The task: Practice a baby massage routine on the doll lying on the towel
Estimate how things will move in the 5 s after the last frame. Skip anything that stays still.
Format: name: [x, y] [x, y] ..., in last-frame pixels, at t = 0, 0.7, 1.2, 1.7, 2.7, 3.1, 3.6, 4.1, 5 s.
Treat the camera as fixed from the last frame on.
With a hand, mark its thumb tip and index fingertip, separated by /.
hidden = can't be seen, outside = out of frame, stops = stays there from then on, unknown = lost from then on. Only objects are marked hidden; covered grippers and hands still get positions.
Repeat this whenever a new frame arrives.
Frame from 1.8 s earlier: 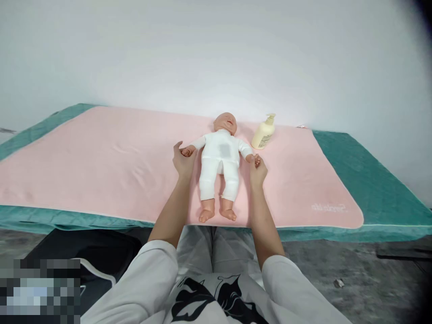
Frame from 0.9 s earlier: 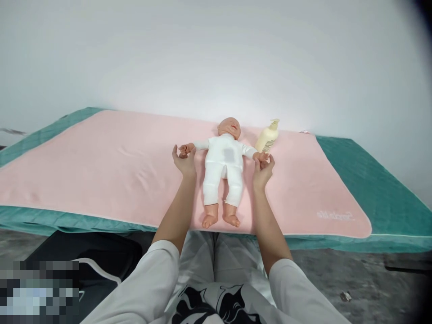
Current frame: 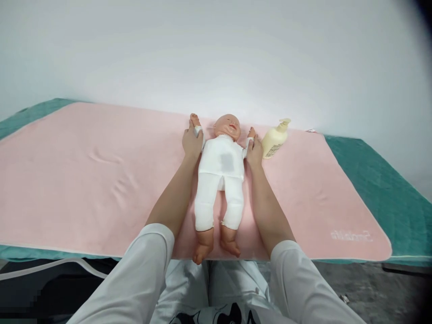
left hand: [202, 132]/[191, 118] [203, 135]/[200, 134] [189, 127]/[175, 121] [185, 154]/[167, 147] [164, 152]/[164, 156] [161, 148]/[164, 152] [164, 149]/[163, 157] [161, 150]/[163, 153] [161, 149]/[162, 155]
right hand: [251, 137]/[253, 130] [250, 137]/[251, 134] [260, 141]/[271, 131] [265, 166]/[275, 161] [276, 166]/[275, 164] [281, 165]/[276, 164] stops

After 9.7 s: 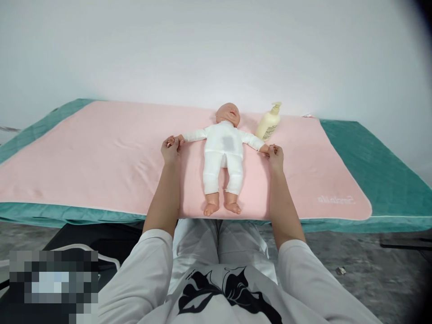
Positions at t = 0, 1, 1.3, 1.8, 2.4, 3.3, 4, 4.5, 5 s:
left hand: [178, 137]/[173, 138] [173, 136]/[173, 137] [173, 138]/[173, 137] [172, 140]/[171, 138] [166, 154]/[173, 153] [217, 207]/[207, 209] [204, 207]/[193, 200] [201, 200]/[188, 193] [209, 172]/[198, 164]
right hand: [271, 145]/[272, 146] [275, 144]/[271, 149] [275, 147]/[271, 148] [275, 150]/[272, 148] [275, 149]/[273, 155] [269, 149]/[271, 153] [270, 148]/[274, 147] [263, 143]/[269, 134] [237, 150]/[235, 142]

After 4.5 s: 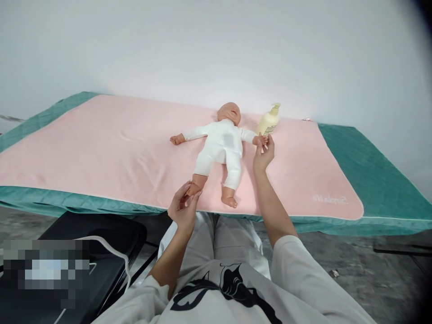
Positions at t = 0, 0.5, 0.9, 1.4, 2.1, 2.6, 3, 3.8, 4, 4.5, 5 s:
left hand: [200, 192]/[187, 185] [209, 166]/[198, 158] [210, 168]/[199, 159] [206, 194]/[197, 187] [200, 201]/[193, 195] [208, 186]/[198, 180] [212, 170]/[203, 162] [212, 178]/[203, 170] [209, 186]/[199, 173] [202, 201]/[195, 188] [201, 202]/[195, 191]
right hand: [261, 141]/[268, 134] [236, 147]/[235, 139] [238, 147]/[236, 139] [265, 144]/[272, 137] [273, 145]/[276, 144] [259, 146]/[265, 138] [242, 149]/[240, 143] [253, 146]/[255, 140] [265, 145]/[271, 139] [271, 150]/[273, 146] [268, 149]/[274, 141]

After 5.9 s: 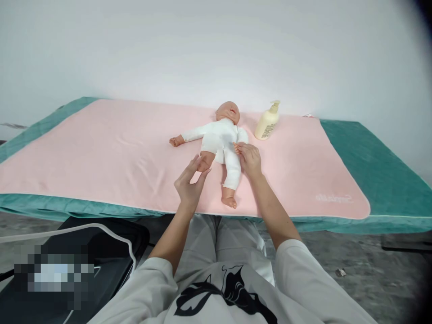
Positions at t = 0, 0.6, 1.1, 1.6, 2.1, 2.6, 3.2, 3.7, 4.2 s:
left hand: [208, 170]/[200, 157] [210, 171]/[202, 159] [201, 196]/[195, 184] [200, 204]/[196, 194] [198, 200]/[189, 188] [212, 173]/[206, 161] [220, 161]/[215, 150] [212, 184]/[205, 174] [200, 205]/[195, 196]
right hand: [240, 152]/[236, 149] [247, 149]/[248, 141] [267, 147]/[273, 138] [269, 147]/[271, 147] [266, 146]/[273, 139] [246, 151]/[247, 141] [245, 151]/[245, 142] [264, 146]/[271, 138] [266, 149]/[273, 145]

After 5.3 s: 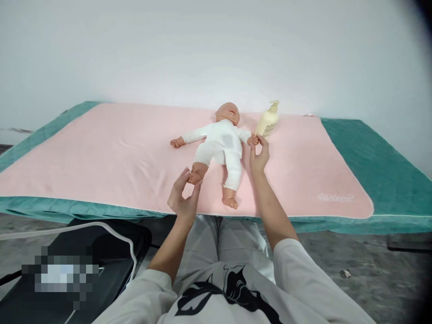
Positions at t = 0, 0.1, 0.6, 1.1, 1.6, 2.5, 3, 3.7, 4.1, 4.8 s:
left hand: [200, 182]/[188, 173] [202, 178]/[189, 168] [212, 164]/[202, 153] [211, 168]/[202, 157] [206, 190]/[198, 179] [203, 207]/[197, 195] [203, 197]/[199, 189] [212, 163]/[209, 153] [211, 170]/[204, 158] [206, 202]/[196, 189]
right hand: [254, 144]/[258, 135] [250, 146]/[251, 136] [237, 150]/[232, 146] [242, 148]/[239, 140] [262, 145]/[269, 136] [268, 152]/[269, 147] [263, 146]/[270, 138] [240, 152]/[235, 148] [250, 148]/[251, 141] [270, 146]/[272, 148]

